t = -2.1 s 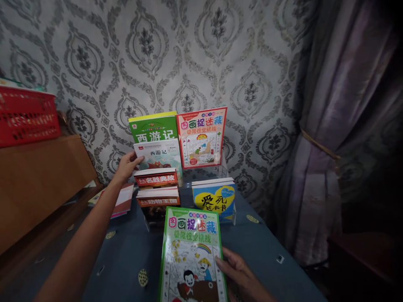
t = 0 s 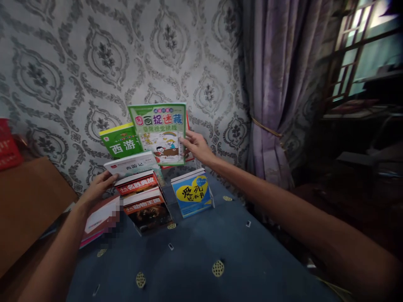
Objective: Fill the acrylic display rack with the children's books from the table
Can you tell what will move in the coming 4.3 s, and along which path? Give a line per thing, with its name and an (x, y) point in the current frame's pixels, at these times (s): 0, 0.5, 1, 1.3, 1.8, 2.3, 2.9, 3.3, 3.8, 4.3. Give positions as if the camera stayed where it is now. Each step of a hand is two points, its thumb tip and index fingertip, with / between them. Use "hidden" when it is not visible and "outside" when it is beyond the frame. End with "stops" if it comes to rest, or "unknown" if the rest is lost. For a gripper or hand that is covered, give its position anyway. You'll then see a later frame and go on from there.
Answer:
green picture puzzle book: (161, 134) (142, 148) (138, 150) (133, 151) (131, 151) hidden hidden hidden hidden hidden
right hand: (176, 137)/(172, 134) (158, 154)/(156, 153) (159, 167)/(160, 169) (161, 167)/(156, 169) (153, 168)/(149, 160) (147, 154)/(145, 149) (147, 152)/(152, 156) (142, 145)/(149, 150) (153, 158)/(155, 159) (156, 165)/(158, 168)

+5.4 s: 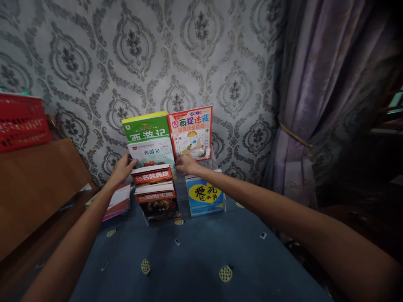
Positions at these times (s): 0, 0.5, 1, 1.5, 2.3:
brown-covered picture puzzle books: (118, 200) (118, 200) (118, 200) (118, 200) (108, 203)
left hand: (136, 159)/(134, 161) (134, 158)/(135, 163) (134, 159)/(135, 165) (127, 166)/(131, 169) (120, 214)/(117, 205)
right hand: (174, 169)/(175, 169) (173, 164)/(171, 165) (171, 167)/(171, 167) (175, 165)/(173, 164) (153, 271)/(148, 271)

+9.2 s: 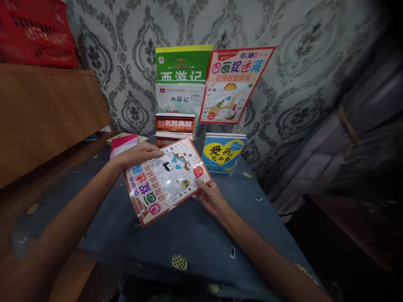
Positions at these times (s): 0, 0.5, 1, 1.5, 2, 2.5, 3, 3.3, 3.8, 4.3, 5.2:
brown-covered picture puzzle books: (167, 180) (182, 160) (186, 158) (181, 170) (186, 182) (185, 178) (185, 181) (185, 181) (187, 181) (188, 174) (248, 84)
left hand: (165, 154)/(161, 163) (129, 175)/(151, 157) (164, 172)/(162, 160) (158, 163)/(161, 162) (170, 177)/(172, 176) (174, 185)/(174, 178) (172, 186)/(173, 180) (171, 186)/(173, 182) (171, 186)/(175, 180) (173, 179)/(175, 176) (209, 99)/(212, 88)
right hand: (194, 181)/(193, 180) (205, 175)/(203, 172) (203, 183)/(199, 180) (203, 191)/(197, 188) (199, 193)/(196, 193) (198, 185)/(193, 185) (203, 186)/(194, 184) (204, 188)/(195, 186) (205, 187)/(196, 188) (208, 180)/(198, 179) (275, 97)/(260, 104)

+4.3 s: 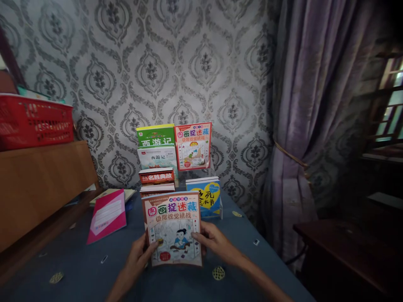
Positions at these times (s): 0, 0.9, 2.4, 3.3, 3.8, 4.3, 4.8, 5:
white Journey to the West book: (158, 159) (158, 159) (162, 157) (152, 157) (145, 160) (159, 158) stops
brown-covered picture puzzle books: (173, 230) (198, 151) (206, 124) (182, 138) (167, 147) (198, 109) (178, 133) (172, 136)
left hand: (158, 241)/(162, 235) (176, 162)/(177, 153) (159, 150)/(160, 145) (153, 148)/(154, 145) (147, 151)/(150, 144) (145, 153)/(149, 145) (147, 152)/(148, 146) (150, 152)/(148, 143)
right hand: (191, 234)/(184, 234) (216, 159)/(211, 161) (219, 135)/(214, 133) (194, 146)/(194, 149) (179, 151)/(182, 155) (202, 125)/(201, 127) (189, 144)/(191, 144) (183, 150)/(187, 151)

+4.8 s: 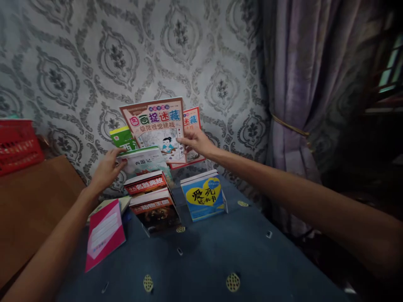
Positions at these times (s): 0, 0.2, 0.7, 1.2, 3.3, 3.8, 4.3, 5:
brown-covered picture puzzle books: (157, 130) (152, 135) (148, 139) (145, 142) (168, 158) (168, 157) hidden hidden
left hand: (126, 160)/(127, 152) (130, 159)/(126, 148) (127, 155)/(128, 148) (129, 155)/(129, 153) (119, 159)/(121, 156) (129, 171)/(129, 164) (130, 174)/(131, 168) (129, 170)/(130, 172)
right hand: (173, 140)/(176, 141) (168, 148)/(174, 149) (163, 154)/(170, 154) (164, 156)/(169, 156) (175, 167)/(170, 168) (174, 169)/(173, 174) (173, 170)/(168, 171) (165, 169)/(167, 170)

